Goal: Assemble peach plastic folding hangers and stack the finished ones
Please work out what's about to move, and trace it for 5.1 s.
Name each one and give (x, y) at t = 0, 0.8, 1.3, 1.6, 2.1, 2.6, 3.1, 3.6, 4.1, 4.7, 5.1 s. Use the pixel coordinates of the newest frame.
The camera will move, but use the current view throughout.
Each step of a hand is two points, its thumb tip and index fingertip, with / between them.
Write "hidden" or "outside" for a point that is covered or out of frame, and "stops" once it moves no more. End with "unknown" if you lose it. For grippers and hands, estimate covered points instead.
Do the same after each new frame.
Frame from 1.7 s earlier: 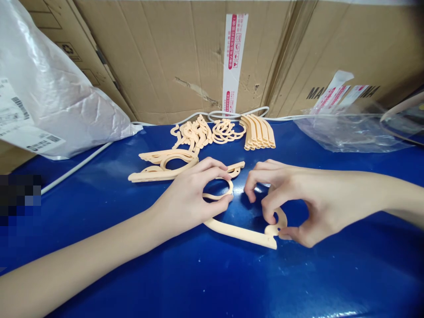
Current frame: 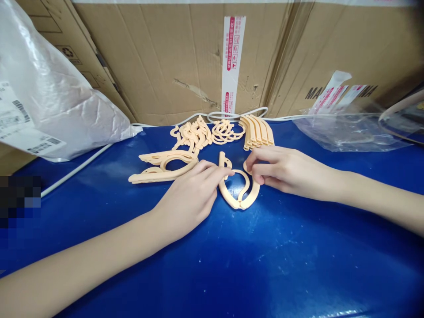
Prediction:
peach plastic folding hanger: (237, 184) (239, 191) (232, 177) (231, 178) (230, 180) (230, 181) (230, 180) (230, 181) (229, 181) (229, 181) (227, 178)
left hand: (216, 183)/(234, 175) (240, 213)/(237, 169) (241, 204)/(233, 154) (245, 209)/(228, 154) (239, 206)/(230, 154) (242, 212)/(230, 154) (243, 213)/(233, 156) (243, 214)/(232, 156) (237, 204)/(233, 157) (243, 213)/(234, 156) (239, 200)/(234, 150)
right hand: (259, 175)/(258, 183) (253, 176)/(240, 176) (253, 171)/(268, 178) (252, 174)/(267, 180) (252, 176)/(264, 181) (251, 176)/(264, 182) (251, 176)/(263, 182) (251, 176)/(260, 182) (250, 176)/(261, 182) (250, 176)/(260, 183) (261, 142)/(262, 176)

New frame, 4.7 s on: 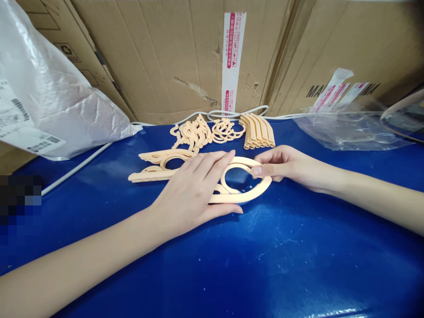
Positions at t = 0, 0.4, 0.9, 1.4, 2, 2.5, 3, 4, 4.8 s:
peach plastic folding hanger: (229, 180) (227, 177) (168, 149) (167, 157) (168, 157) (169, 158) (168, 159) (164, 161) (164, 160)
left hand: (243, 212)/(234, 155) (239, 199)/(234, 149) (177, 163)/(175, 131) (170, 170)/(171, 141) (173, 174)/(173, 143) (174, 173)/(173, 143) (174, 175)/(173, 145) (136, 180)/(141, 133) (141, 177)/(143, 137)
right hand: (250, 175)/(260, 182) (261, 141)/(262, 175) (247, 188)/(231, 175) stops

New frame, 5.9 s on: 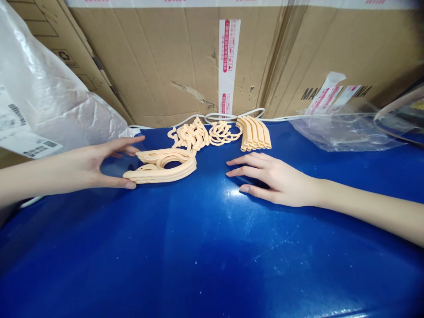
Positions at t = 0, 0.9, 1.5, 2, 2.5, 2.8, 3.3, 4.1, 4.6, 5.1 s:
left hand: (138, 178)/(142, 140) (140, 179)/(145, 139) (141, 180)/(145, 138) (141, 179)/(145, 138) (141, 177)/(144, 134) (136, 179)/(141, 137) (136, 178)/(141, 138) (137, 180)/(142, 139) (136, 180)/(142, 138) (131, 163)/(138, 135)
right hand: (242, 190)/(228, 177) (219, 200)/(207, 174) (210, 203)/(201, 182) (210, 204)/(200, 182) (210, 204)/(200, 182) (210, 199)/(200, 180) (212, 206)/(201, 187) (212, 208)/(202, 188) (212, 210)/(202, 188) (212, 202)/(204, 181)

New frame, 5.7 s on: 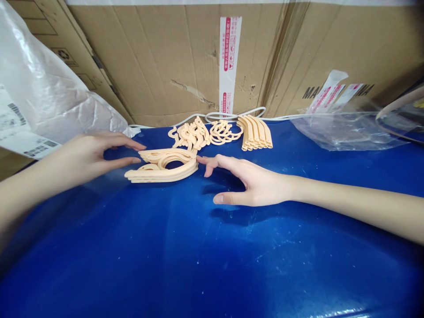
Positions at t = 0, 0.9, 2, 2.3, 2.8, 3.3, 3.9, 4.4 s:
left hand: (143, 160)/(145, 153) (144, 158)/(144, 154) (147, 159)/(152, 143) (149, 159)/(151, 142) (131, 128)/(131, 114) (234, 180)/(240, 163) (233, 189)/(231, 165) (232, 189)/(231, 165)
right hand: (215, 204)/(206, 180) (216, 206)/(206, 181) (214, 202)/(207, 180) (214, 207)/(205, 182) (212, 203)/(206, 184) (238, 189)/(230, 171) (246, 182)/(236, 167) (254, 163)/(246, 157)

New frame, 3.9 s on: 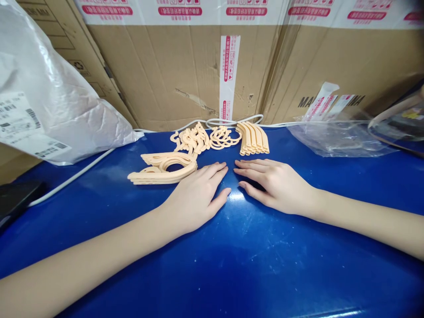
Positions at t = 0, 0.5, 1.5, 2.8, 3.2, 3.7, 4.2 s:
pair of long peach hanger arms: hidden hidden (252, 132) (244, 204) (243, 205) (241, 201) (247, 203)
left hand: (230, 190)/(229, 169) (229, 190)/(228, 168) (227, 189)/(227, 169) (228, 209)/(225, 200) (221, 212)/(219, 206) (217, 209)/(222, 201) (227, 211)/(231, 199)
right hand: (242, 184)/(233, 170) (249, 166)/(243, 161) (248, 129)/(257, 125) (256, 209)/(243, 205) (248, 212)/(242, 203) (248, 212)/(241, 200) (244, 154)/(242, 154)

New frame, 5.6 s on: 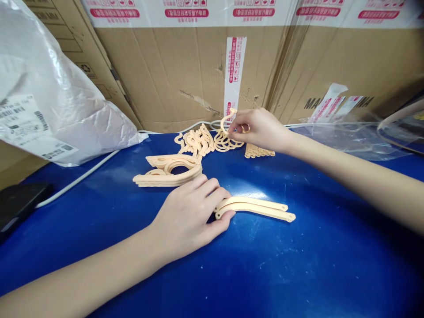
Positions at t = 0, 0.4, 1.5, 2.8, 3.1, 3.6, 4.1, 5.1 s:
peach plastic hanger hook: (225, 123) (231, 169) (217, 178) stops
short peach hanger joint pieces: hidden hidden hidden (192, 137) (186, 106) (246, 176) (249, 169) (252, 168)
left hand: (231, 208)/(226, 205) (231, 208)/(216, 207) (235, 200)/(219, 191) (198, 126)/(189, 134) (189, 95)/(180, 100) (260, 168)/(256, 170) (266, 167)/(258, 168) (236, 176)/(242, 173)
right hand: (231, 135)/(230, 137) (245, 182)/(241, 183) (235, 187)/(230, 186) (253, 181)/(247, 182) (255, 180)/(247, 181) (260, 178)/(259, 159) (262, 173)/(265, 169) (264, 166)/(258, 163)

